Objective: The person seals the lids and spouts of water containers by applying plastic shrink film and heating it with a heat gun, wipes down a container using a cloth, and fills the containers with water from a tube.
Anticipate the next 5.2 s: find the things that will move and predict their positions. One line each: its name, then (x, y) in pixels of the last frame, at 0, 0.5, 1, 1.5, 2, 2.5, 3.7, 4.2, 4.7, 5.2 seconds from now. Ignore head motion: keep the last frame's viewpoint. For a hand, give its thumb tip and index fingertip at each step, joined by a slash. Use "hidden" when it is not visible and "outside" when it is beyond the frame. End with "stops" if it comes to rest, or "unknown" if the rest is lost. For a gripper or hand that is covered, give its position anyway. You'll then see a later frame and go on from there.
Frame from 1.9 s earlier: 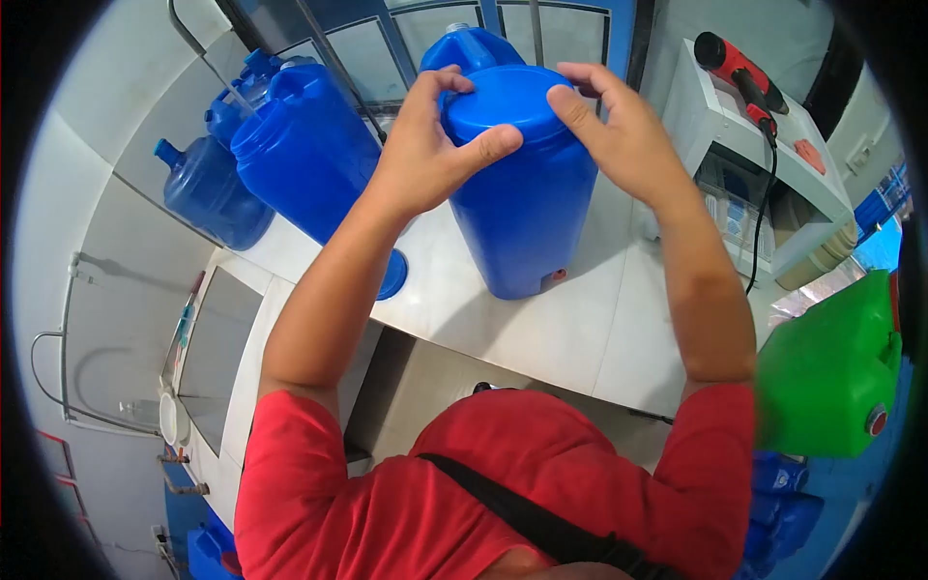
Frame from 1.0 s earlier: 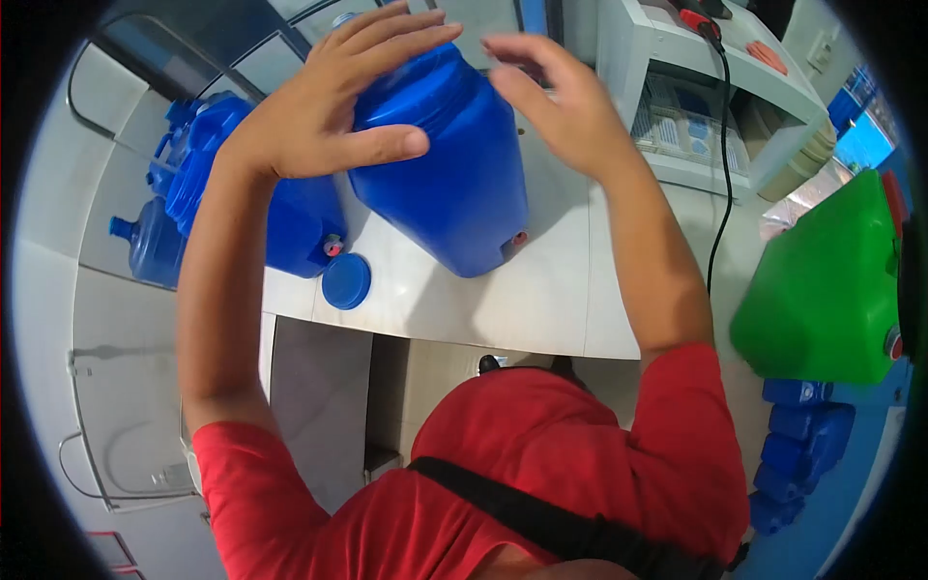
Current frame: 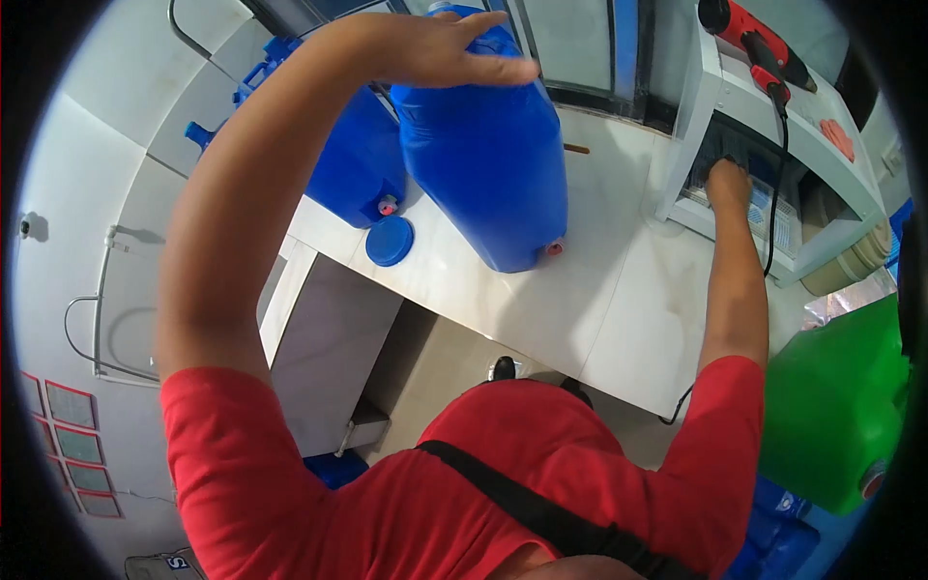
printed plastic shrink film band: hidden (703, 191) (460, 259) (456, 252) (400, 29) (435, 82) (436, 103) (432, 107) (448, 106) (433, 107)
red and black heat gun: (754, 43) (754, 43) (754, 43) (754, 43) (754, 43) (754, 43) (834, 126) (755, 311) (703, 307) (679, 303)
left hand: (515, 70)/(477, 18) (385, 199)/(377, 150) (456, 254)/(472, 250) (438, 247)/(454, 234) (342, 83)/(361, 29) (377, 107)/(394, 82) (451, 114)/outside (435, 131)/(499, 20) (488, 105)/(520, 21) (465, 123)/(514, 16)
right hand: (716, 174)/(719, 173) (716, 206)/(718, 200) (449, 298)/(468, 264) (489, 227)/(488, 239) outside (490, 91)/(515, 60) (799, 218)/(803, 143) (677, 405)/(709, 340) (665, 406)/(673, 327) (645, 408)/(641, 350)

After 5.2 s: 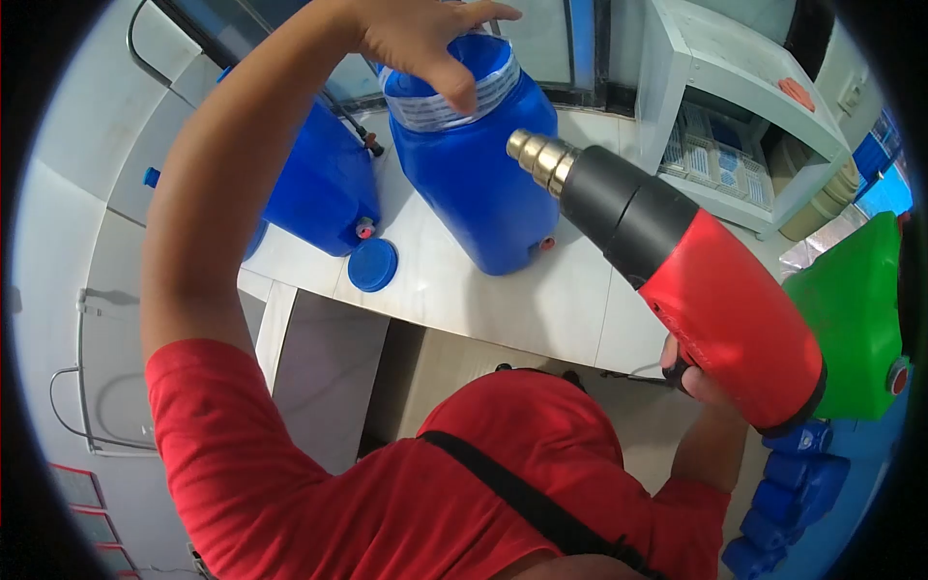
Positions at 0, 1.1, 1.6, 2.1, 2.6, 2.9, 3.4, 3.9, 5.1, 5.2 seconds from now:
red and black heat gun: (689, 268) (662, 249) (667, 261) (710, 190) (625, 142) (660, 253) (780, 294) (769, 339) (666, 291) (646, 279)
left hand: (505, 107)/(510, 10) (492, 27)/(475, 15) (460, 22)/(465, 4) (424, 18)/(426, 17) (344, 65)/(360, 69) (386, 150)/(377, 139) (390, 148)/(379, 125) (397, 159)/(386, 137) (503, 79)/(468, 41) (516, 75)/(469, 39)
right hand: (685, 370)/(670, 316) (674, 367)/(672, 294) (701, 387)/(709, 295) (719, 357)/(728, 248) (680, 352)/(709, 203) (712, 421)/(757, 282) (749, 446)/(793, 332) (726, 452)/(770, 371) (685, 407)/(700, 330) (670, 403)/(682, 316)

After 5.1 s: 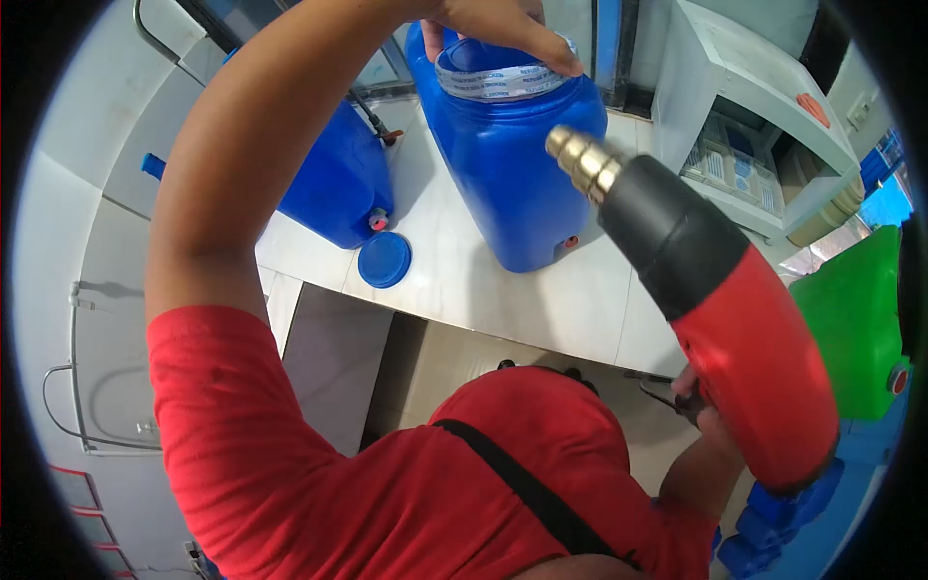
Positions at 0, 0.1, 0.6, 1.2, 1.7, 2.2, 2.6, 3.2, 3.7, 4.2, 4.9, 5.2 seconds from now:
blue water container with blue lid: (510, 151) (510, 151) (510, 151) (519, 145) (523, 153) (501, 152) (492, 211) (529, 468) (583, 455) (723, 431) (741, 422) (741, 422)
printed plastic shrink film band: (503, 81) (503, 81) (503, 81) (559, 70) (547, 75) (499, 83) (489, 153) (600, 557) (636, 467) (764, 443) hidden hidden
red and black heat gun: (718, 297) (704, 285) (841, 115) (762, 64) stops
left hand: (578, 74)/(521, 31) (592, 72)/(523, 29) (563, 91)/(569, 34) (567, 90)/(536, 22) (565, 100)/(532, 12) (473, 36)/(492, 6) (426, 54)/(434, 57) (506, 561)/(515, 540) (587, 469)/(584, 451) (723, 444)/(724, 430) (609, 451)/(612, 435) (454, 375)/(457, 354)
right hand: (728, 405)/(738, 333) (718, 402)/(726, 320) (823, 137)/(812, 124) outside (541, 30)/(515, 33) (593, 202)/(572, 204) (616, 298)/(594, 282) (620, 447)/(607, 421) outside outside (669, 485)/(673, 480) (562, 410)/(564, 395)

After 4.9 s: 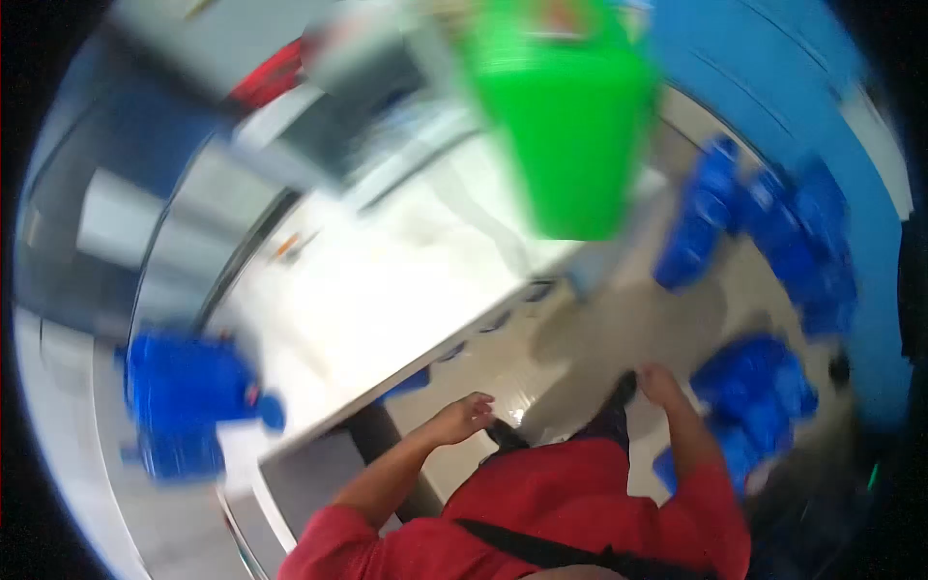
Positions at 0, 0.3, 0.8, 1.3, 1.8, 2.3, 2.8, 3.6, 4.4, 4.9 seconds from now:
green water container: (566, 116) (566, 116) (566, 116) (566, 116) (566, 116) (566, 116) (573, 84) (657, 35) (193, 392) (202, 357)
round red lid: outside outside outside outside outside outside outside outside (222, 485) (247, 382)
left hand: (493, 417)/(491, 401) (316, 452)/(314, 438) (269, 458)/(263, 445) (146, 437)/(148, 434) (121, 334)/(129, 338) (133, 343)/(140, 341) (147, 473)/(147, 469) (119, 359)/(114, 333) (103, 432)/(131, 410) (153, 414)/(137, 378)
right hand: (636, 376)/(639, 367) (428, 418)/(425, 405) (240, 368)/(237, 358) (221, 332)/(226, 319) (222, 336)/(220, 322) (217, 324)/(215, 308) outside unknown

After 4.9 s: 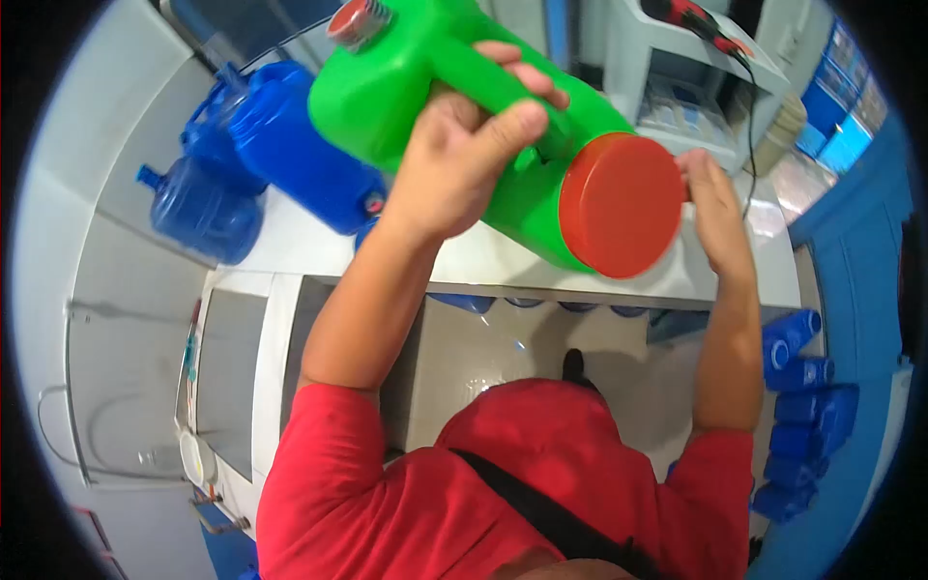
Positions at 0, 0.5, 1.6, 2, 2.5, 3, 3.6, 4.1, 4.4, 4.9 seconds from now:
green water container: (471, 123) (503, 102) (463, 63) (499, 100) (477, 86) stops
round red lid: (624, 204) (645, 149) (575, 133) (576, 115) (604, 182) (615, 194) stops
blue water container with blue lid: (215, 145) (215, 145) (215, 145) (215, 145) (215, 145) (215, 145) (214, 126) (191, 107) (155, 79) (55, 172)
left hand: (531, 109)/(516, 50) (653, 171)/(658, 155) outside outside/(472, 0) (261, 97)/(262, 104) (182, 111)/(184, 115) (197, 101)/(202, 109) (174, 81)/(171, 86) (128, 63)/(122, 67) unknown
right hand: (693, 154)/(669, 171) (655, 137)/(654, 129) (574, 118)/(575, 116) (582, 122)/(577, 90) (600, 219)/(602, 195) (405, 275)/(422, 268) (424, 303)/(436, 305) (451, 315)/(462, 318) (472, 314)/(486, 318) (565, 323)/(566, 317)

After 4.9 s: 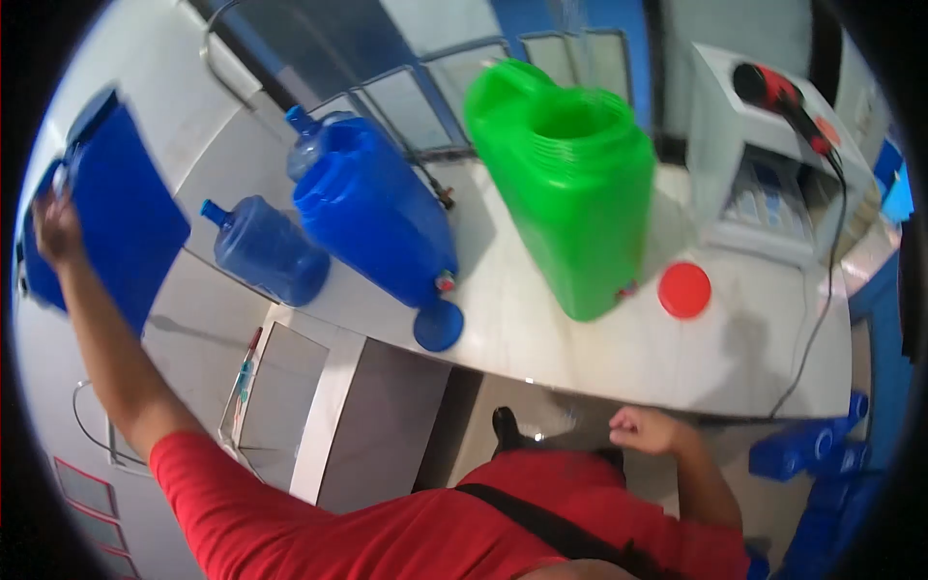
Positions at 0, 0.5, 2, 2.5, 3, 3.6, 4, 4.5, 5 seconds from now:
blue water container with blue lid: (104, 217) (199, 423) hidden (895, 326) (892, 324) (879, 295) stops
left hand: (44, 198)/(47, 181) (95, 384)/(107, 351) unknown
right hand: (614, 438)/(617, 428) (623, 484)/(626, 466) (842, 438)/(871, 435) (843, 400)/(872, 398) (855, 398)/(876, 376) (810, 372)/(811, 355) (574, 278)/(571, 264) (641, 158)/(632, 160) (802, 75)/(812, 69)

